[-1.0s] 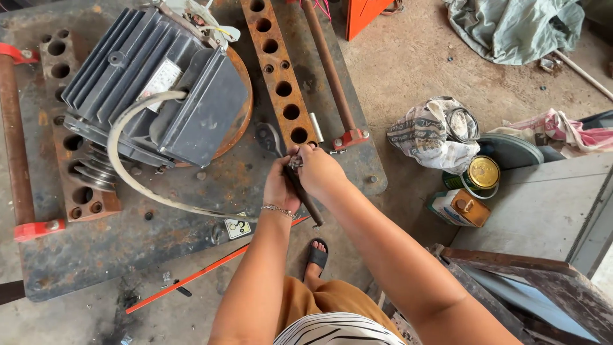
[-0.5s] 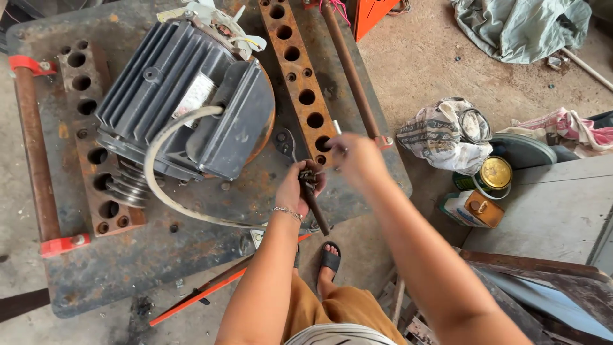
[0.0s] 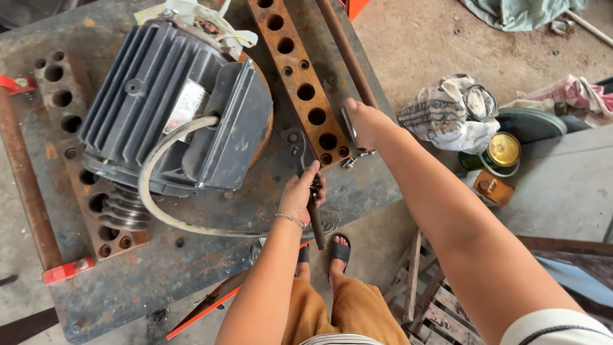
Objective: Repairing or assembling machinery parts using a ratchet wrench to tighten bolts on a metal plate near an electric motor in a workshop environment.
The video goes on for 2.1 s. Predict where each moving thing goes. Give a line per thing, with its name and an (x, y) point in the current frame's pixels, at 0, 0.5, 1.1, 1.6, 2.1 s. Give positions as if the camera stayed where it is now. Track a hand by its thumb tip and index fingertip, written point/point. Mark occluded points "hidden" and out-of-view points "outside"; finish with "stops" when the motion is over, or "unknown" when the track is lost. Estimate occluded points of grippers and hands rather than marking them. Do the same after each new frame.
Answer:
long silver socket: (349, 124) (400, 168) hidden hidden hidden
bunch of small nuts and washers: (315, 185) (324, 195) (315, 202) stops
left hand: (316, 164)/(316, 176) (331, 171)/(331, 173) (322, 179)/(322, 181) stops
right hand: (361, 141)/(345, 107) (391, 149)/(391, 149) (365, 170)/(360, 150) (337, 168)/(354, 153) (351, 165)/(358, 158)

